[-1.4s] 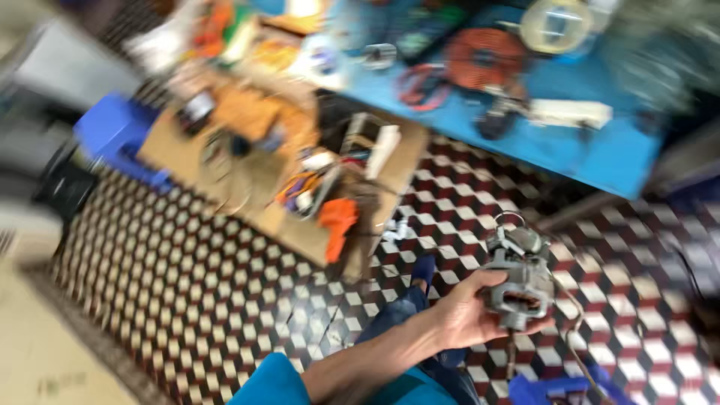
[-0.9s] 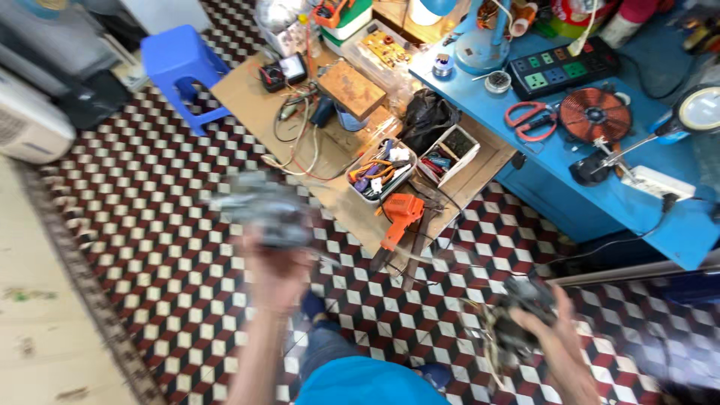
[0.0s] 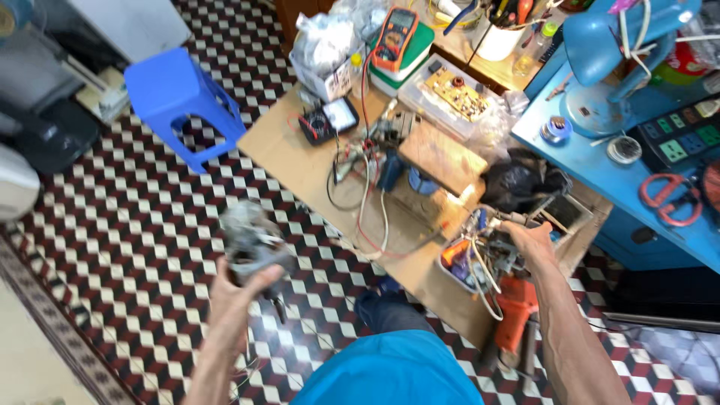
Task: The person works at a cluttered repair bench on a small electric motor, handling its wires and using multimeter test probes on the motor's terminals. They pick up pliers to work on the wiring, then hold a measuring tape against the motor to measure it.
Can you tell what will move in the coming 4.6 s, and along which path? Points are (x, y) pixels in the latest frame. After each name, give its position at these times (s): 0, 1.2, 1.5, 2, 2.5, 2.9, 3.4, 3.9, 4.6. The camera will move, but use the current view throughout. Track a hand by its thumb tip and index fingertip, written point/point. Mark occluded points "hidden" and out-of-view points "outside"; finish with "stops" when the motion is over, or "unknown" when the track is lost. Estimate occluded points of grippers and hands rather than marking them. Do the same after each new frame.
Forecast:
light grey fan motor with gearbox and wires: (252, 242) (456, 173) (468, 172) (456, 173) (455, 167) (458, 179) (454, 185) stops
dark grey fan motor with cream cable: (503, 244) (527, 282) stops
left hand: (275, 274)/(247, 249) (438, 193)/(463, 152) (463, 198)/(471, 150) (442, 136)/(447, 134) (431, 202)/(420, 203) (436, 206)/(427, 219) (431, 202)/(427, 222) (444, 213)/(443, 234) (466, 215)/(464, 238)
right hand: (490, 215)/(535, 220) (500, 232)/(484, 234) (490, 208)/(476, 215) (487, 167)/(482, 181) (500, 133)/(471, 150) (532, 207)/(491, 208) (479, 245)/(473, 240) (559, 316)/(546, 293) (569, 310)/(567, 302)

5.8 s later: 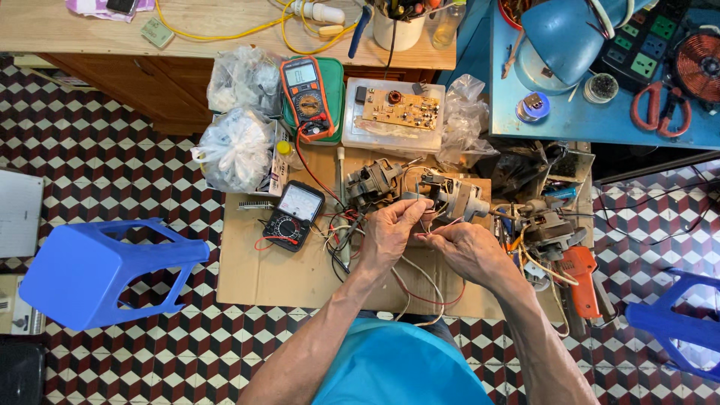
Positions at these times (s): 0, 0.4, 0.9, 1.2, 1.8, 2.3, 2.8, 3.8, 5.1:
light grey fan motor with gearbox and wires: (453, 199) (462, 207) (464, 214) (472, 212) (463, 203) (455, 208) (464, 207) (465, 205) (470, 211)
dark grey fan motor with cream cable: (550, 230) (550, 230) (550, 230) (550, 230) (556, 233) (618, 305) (584, 234) (568, 221) (595, 247)
left hand: (422, 204)/(432, 202) (423, 235)/(428, 222) (396, 232)/(403, 235) (404, 228)/(409, 230) (386, 228)/(393, 226) (381, 219)/(382, 214) (398, 226)/(401, 222) (396, 228)/(400, 224) (418, 218)/(424, 217)
right hand: (432, 237)/(432, 238) (424, 244)/(427, 243) (561, 331)/(539, 325) (580, 269)/(601, 265) (547, 245)/(579, 232) (607, 324)/(650, 315) (572, 252)/(614, 234) (552, 234)/(593, 220) (514, 290)/(514, 286)

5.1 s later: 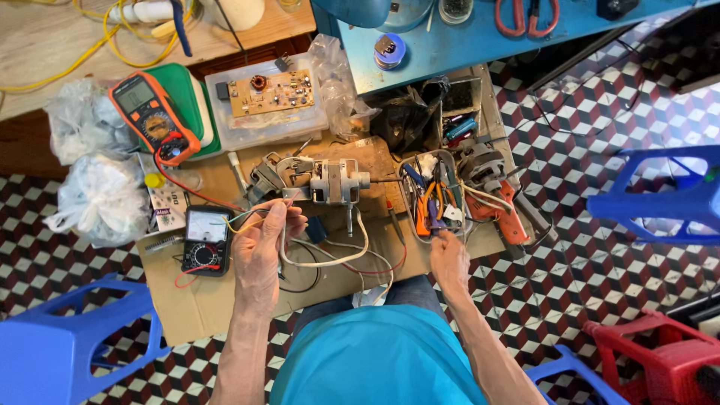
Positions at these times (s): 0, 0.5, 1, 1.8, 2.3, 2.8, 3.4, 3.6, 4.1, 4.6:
light grey fan motor with gearbox and wires: (334, 181) (339, 186) (341, 188) (343, 188) (340, 187) (340, 186) (341, 186) (336, 182) (330, 170) (324, 167)
yellow-handled wire stripper pliers: hidden hidden hidden hidden hidden (438, 211) (449, 220) (493, 237) (375, 143) (335, 125)
left hand: (277, 209)/(291, 204) (282, 202)/(296, 201) (288, 197)/(302, 199) (288, 199)/(301, 200) (281, 204)/(295, 203) (286, 203)/(301, 202) (288, 183)/(301, 184) (300, 164)/(317, 169) (307, 132)/(315, 136) (292, 111)/(301, 108)
right hand: (435, 233)/(438, 227) (433, 224)/(450, 228) (408, 231)/(415, 214) (433, 222)/(431, 220) (435, 209)/(439, 214) (433, 195)/(430, 204) (472, 232)/(459, 243) (527, 267)/(502, 269) (376, 163)/(379, 174) (343, 142)/(342, 119)

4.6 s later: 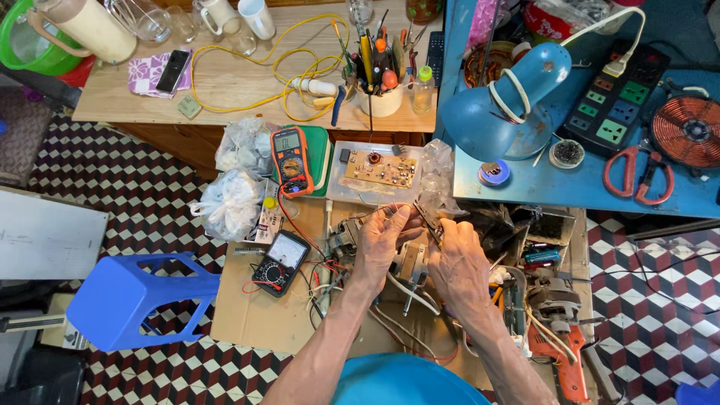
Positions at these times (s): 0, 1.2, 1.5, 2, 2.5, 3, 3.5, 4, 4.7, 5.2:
yellow-handled wire stripper pliers: (433, 228) (429, 233) (428, 234) (429, 236) (434, 236) (428, 231) (467, 217) (439, 236) (435, 237) (433, 240)
left hand: (403, 209)/(410, 206) (400, 211)/(405, 209) (399, 212)/(403, 210) (399, 212)/(405, 210) (405, 214)/(413, 215) (397, 216)/(407, 214) (404, 222)/(413, 219) (413, 223)/(416, 221) (406, 224)/(412, 218) (404, 225)/(411, 220)
right hand: (435, 245)/(441, 226) (426, 245)/(437, 221) (424, 245)/(436, 221) (426, 246)/(437, 227) (430, 241)/(441, 233) (419, 240)/(417, 241) (449, 228)/(446, 238) (428, 245)/(447, 228) (424, 246)/(440, 229) (429, 248)/(440, 229)

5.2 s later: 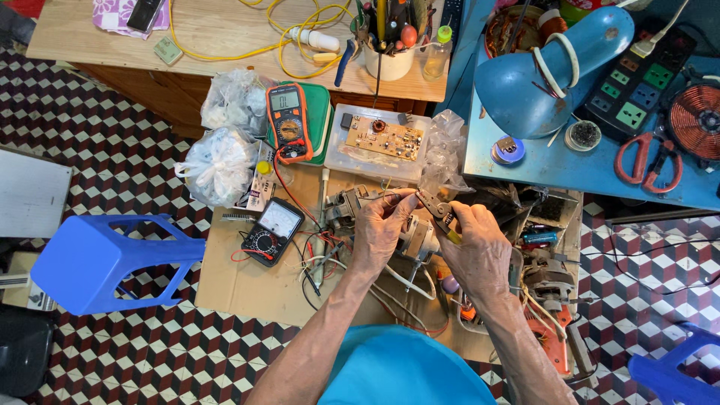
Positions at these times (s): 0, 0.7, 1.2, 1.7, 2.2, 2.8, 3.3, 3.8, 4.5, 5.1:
yellow-handled wire stripper pliers: (443, 217) (442, 221) (435, 213) (476, 184) (443, 169) (456, 174) (461, 190) (440, 210) (441, 211) (475, 194)
left hand: (415, 200)/(421, 195) (415, 201)/(419, 197) (414, 194)/(420, 197) (421, 205)/(422, 200) (424, 213)/(426, 207) (416, 197)/(421, 197) (413, 184)/(420, 187) (408, 190)/(414, 188) (409, 190)/(416, 188) (414, 198)/(426, 195)
right hand: (438, 226)/(452, 206) (432, 225)/(447, 216) (433, 219)/(435, 225) (451, 199)/(446, 196) (422, 185)/(419, 188) (437, 188)/(437, 197) (443, 199)/(451, 195) (431, 222)/(448, 199) (433, 220)/(446, 206) (460, 202)/(456, 217)

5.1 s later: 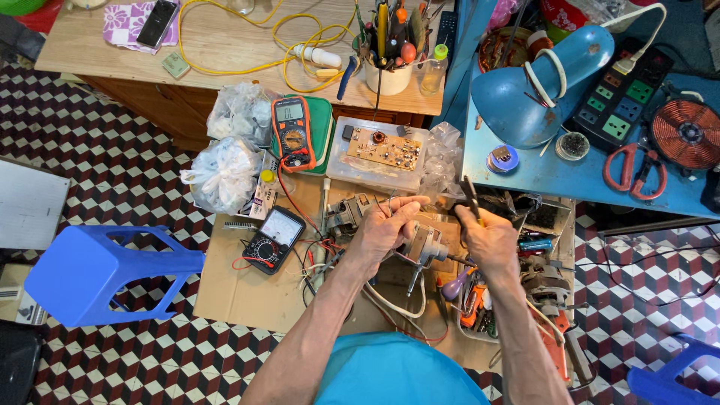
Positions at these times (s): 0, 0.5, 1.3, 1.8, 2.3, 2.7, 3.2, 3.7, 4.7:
yellow-handled wire stripper pliers: (471, 202) (443, 196) (444, 220) (441, 220) (440, 220) (438, 221) (443, 221) (478, 198) (462, 190)
left hand: (414, 206)/(425, 203) (429, 219)/(430, 226) (418, 201)/(419, 200) (417, 204)/(419, 204) (414, 202)/(417, 201) (413, 205)/(417, 205) (417, 204)/(419, 206) (414, 205)/(422, 203) (429, 209)/(429, 212)
right hand: (457, 210)/(454, 225) (427, 209)/(429, 201) (435, 230)/(447, 213) (429, 228)/(445, 211) (428, 229)/(445, 211) (427, 230)/(444, 214) (436, 228)/(445, 221) (460, 208)/(457, 213) (445, 207)/(443, 210)

